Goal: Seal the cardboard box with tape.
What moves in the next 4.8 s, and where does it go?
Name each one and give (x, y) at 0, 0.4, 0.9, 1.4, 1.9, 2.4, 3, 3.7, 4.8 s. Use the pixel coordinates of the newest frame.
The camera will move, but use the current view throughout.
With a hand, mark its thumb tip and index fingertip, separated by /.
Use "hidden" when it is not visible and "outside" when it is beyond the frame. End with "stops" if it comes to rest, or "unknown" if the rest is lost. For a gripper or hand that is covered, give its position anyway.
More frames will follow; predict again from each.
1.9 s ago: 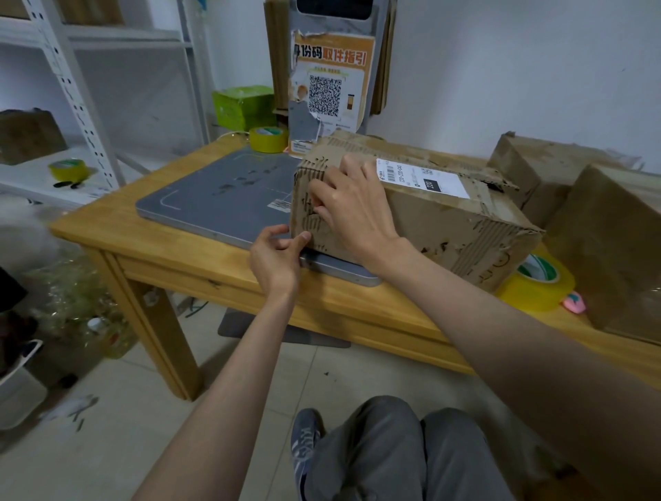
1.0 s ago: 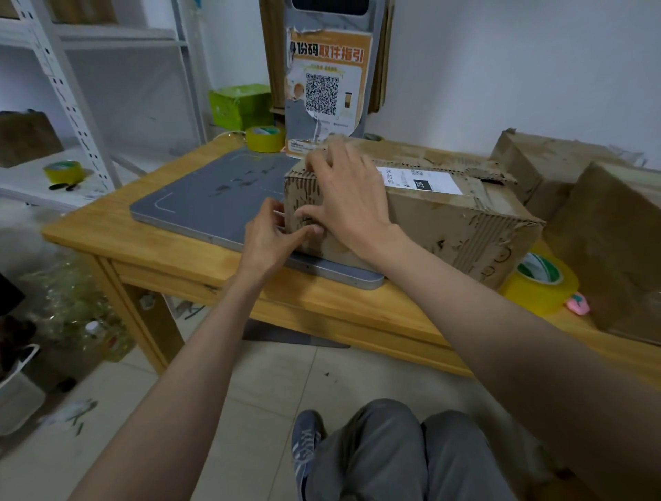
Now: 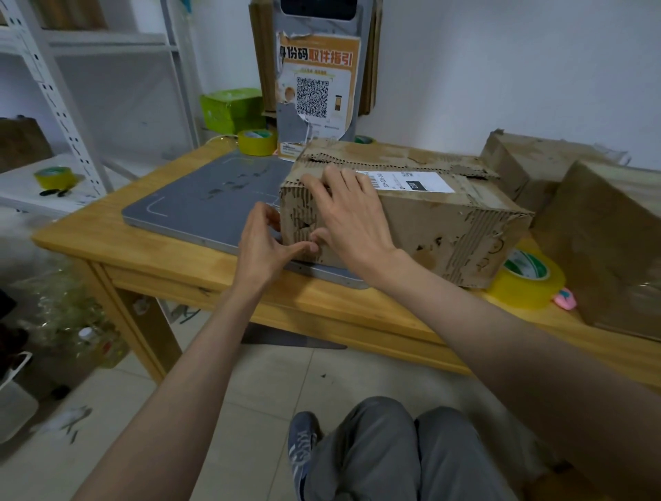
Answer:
cardboard box with white shipping label: (403, 214) (403, 213) (402, 213) (398, 213) (391, 213) (384, 208) (366, 202) (371, 200) (376, 204)
yellow packing tape roll: (527, 277) (527, 277) (527, 277) (527, 277) (527, 277) (527, 277) (519, 269) (563, 235) (562, 261)
left hand: (319, 245)/(279, 221) (318, 244)/(280, 224) (308, 225)/(280, 227) (292, 201)/(280, 190) (424, 200)/(409, 161) (494, 231)/(487, 183) (467, 214)/(458, 171) (521, 190)/(509, 171) (535, 215)/(537, 215)
right hand: (316, 235)/(314, 178) (302, 219)/(313, 179) (309, 224)/(313, 174) (317, 218)/(314, 178) (426, 231)/(454, 176) (482, 239)/(492, 206) (494, 296)/(508, 272) (532, 246)/(538, 248) (528, 274)/(538, 274)

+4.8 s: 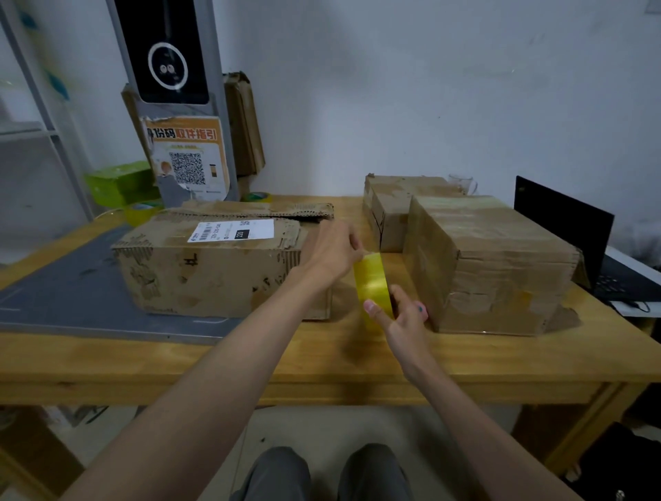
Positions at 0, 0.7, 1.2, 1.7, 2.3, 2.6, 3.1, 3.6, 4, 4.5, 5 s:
yellow packing tape roll: (374, 288) (383, 300) (363, 305) (308, 317) (306, 358) (303, 347) (311, 337) (308, 287) (292, 251) (302, 238) (302, 239)
left hand: (361, 250)/(360, 251) (380, 218)/(374, 221) (340, 186)/(339, 187) (289, 168)/(287, 168) (311, 171)/(304, 160) (309, 168)/(302, 161) (310, 127)/(305, 119) (313, 133)/(307, 126) (302, 149)/(296, 133) (308, 185)/(300, 173) (315, 208)/(310, 199)
right hand: (364, 301)/(372, 300) (381, 278)/(377, 289) (378, 271)/(369, 283) (300, 292)/(288, 317) (302, 311)/(283, 330) (296, 322)/(285, 336) (311, 298)/(294, 313) (311, 250)/(292, 283) (300, 212)/(276, 256) (302, 201)/(279, 241) (300, 207)/(283, 234)

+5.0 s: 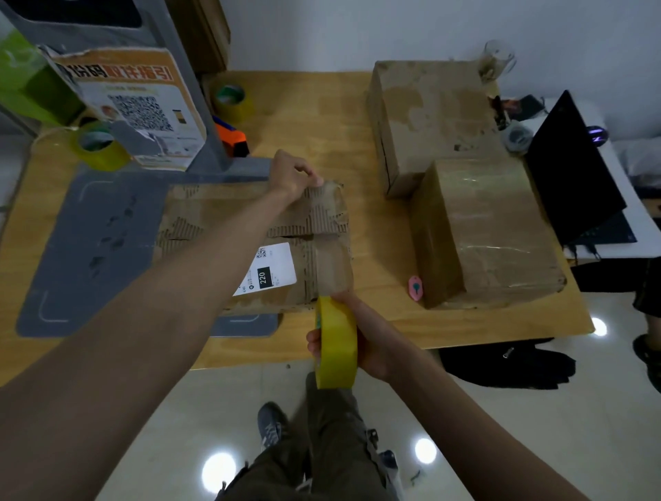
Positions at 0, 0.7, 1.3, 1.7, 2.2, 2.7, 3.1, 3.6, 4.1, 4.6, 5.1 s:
cardboard box with white shipping label: (253, 248) (253, 248) (251, 248) (254, 246) (256, 243) (257, 245) (258, 245) (256, 245) (261, 246) (293, 241) (303, 213)
yellow packing tape roll: (337, 342) (337, 340) (335, 343) (338, 348) (333, 355) (329, 354) (332, 358) (326, 354) (328, 363) (375, 328) (410, 236)
left hand: (323, 185)/(317, 181) (321, 185)/(315, 183) (320, 201)/(324, 201) (329, 234)/(331, 207) (333, 240)/(338, 222) (345, 291)/(342, 222) (346, 296)/(345, 223) (328, 303)/(325, 232) (226, 315)/(202, 237) (260, 283)/(233, 223) (287, 185)/(261, 186)
right hand: (329, 294)/(313, 311) (333, 289)/(316, 308) (329, 297)/(315, 311) (330, 306)/(319, 326) (331, 305)/(315, 338) (330, 309)/(308, 336) (334, 311)/(316, 345) (328, 309)/(320, 329) (326, 312)/(343, 295) (372, 264)/(372, 268) (393, 187)/(391, 199)

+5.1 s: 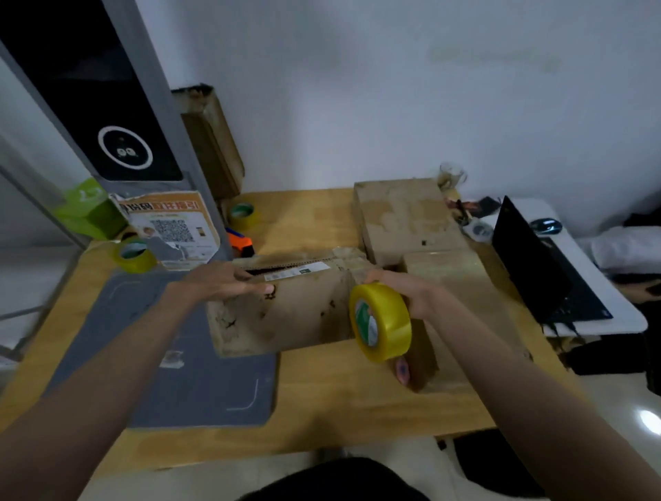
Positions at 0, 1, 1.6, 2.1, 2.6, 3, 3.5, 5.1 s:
cardboard box with white shipping label: (292, 305) (304, 250) (302, 270) (302, 290) (298, 291) (299, 292) (300, 291) hidden
yellow packing tape roll: (379, 321) (373, 239) (381, 244) (373, 241) (384, 260) (390, 296) (384, 311) (370, 340)
left hand: (274, 284)/(258, 284) (315, 289)/(322, 216) (319, 305)/(323, 234) (346, 304)/(333, 238) (348, 297)/(330, 238) stops
right hand: (360, 282)/(362, 290) (376, 200)/(364, 219) (380, 215)/(371, 229) (375, 214)/(370, 229) (381, 237)/(372, 257) (390, 266)/(386, 285) (382, 286)/(373, 297) (366, 320)/(376, 313)

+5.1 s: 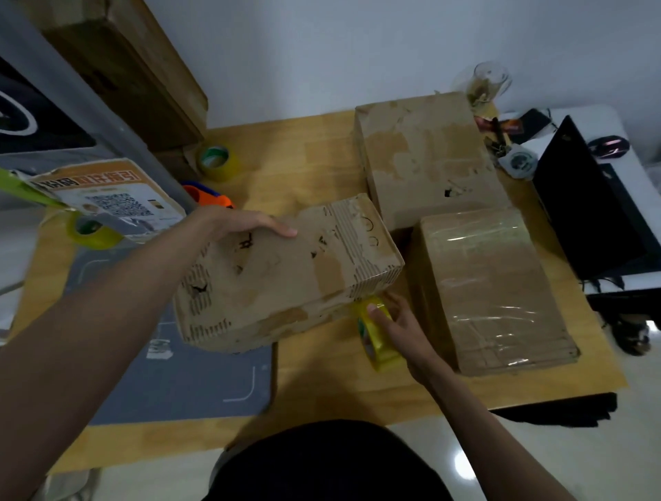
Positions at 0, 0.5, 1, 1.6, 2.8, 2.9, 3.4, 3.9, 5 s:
cardboard box with white shipping label: hidden (261, 305) (278, 338) (264, 343) (265, 343) (266, 342) (265, 340) (271, 341) (273, 333)
yellow packing tape roll: (377, 333) (380, 294) (292, 258) (284, 255) (354, 268) (357, 269) (358, 276) (369, 280) (363, 234)
right hand: (371, 311)/(384, 295) (344, 262)/(350, 247) (256, 243)/(279, 235) (290, 265)/(301, 237) (371, 269)/(366, 244) (370, 269)/(367, 246) (371, 285)/(367, 261) (358, 291)/(370, 288) (340, 247)/(324, 262)

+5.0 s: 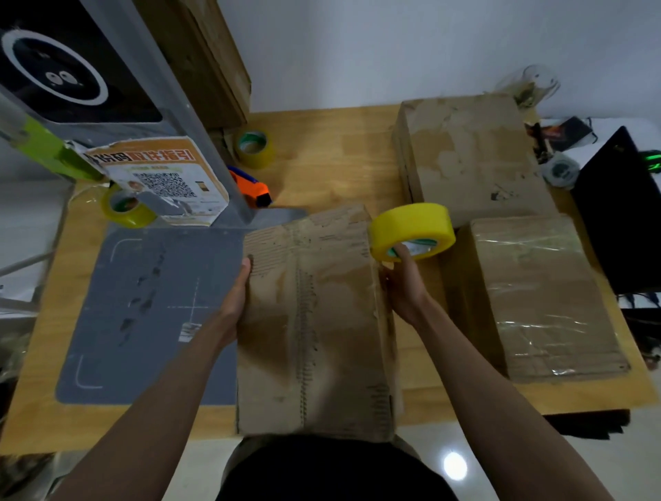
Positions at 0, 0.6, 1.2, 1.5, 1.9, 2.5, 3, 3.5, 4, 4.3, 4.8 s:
cardboard box with white shipping label: (315, 325) (389, 347) (376, 341) (379, 343) (379, 325) (377, 327) (355, 330) (324, 335) (290, 348) (287, 346) (287, 343)
yellow packing tape roll: (412, 232) (356, 226) (355, 218) (353, 221) (484, 196) (462, 236) (424, 243) (365, 233) (269, 250) (238, 255) (221, 257)
left hand: (249, 257)/(272, 272) (316, 257)/(329, 264) (361, 272)/(364, 228) (357, 273)/(362, 233) (363, 270)/(352, 206) (360, 270)/(345, 208) (334, 272)/(320, 209) (268, 281)/(253, 232) (236, 262)/(234, 253) (227, 279)/(223, 250) (234, 287)/(227, 277)
right hand: (388, 243)/(367, 258) (370, 227)/(387, 214) (369, 221)/(395, 200) (373, 226)/(386, 200) (521, 199)/(513, 153) (485, 249)/(480, 217) (444, 253)/(444, 224) (366, 250)/(380, 231) (283, 258)/(298, 228) (257, 263)/(263, 233) (243, 265)/(235, 230)

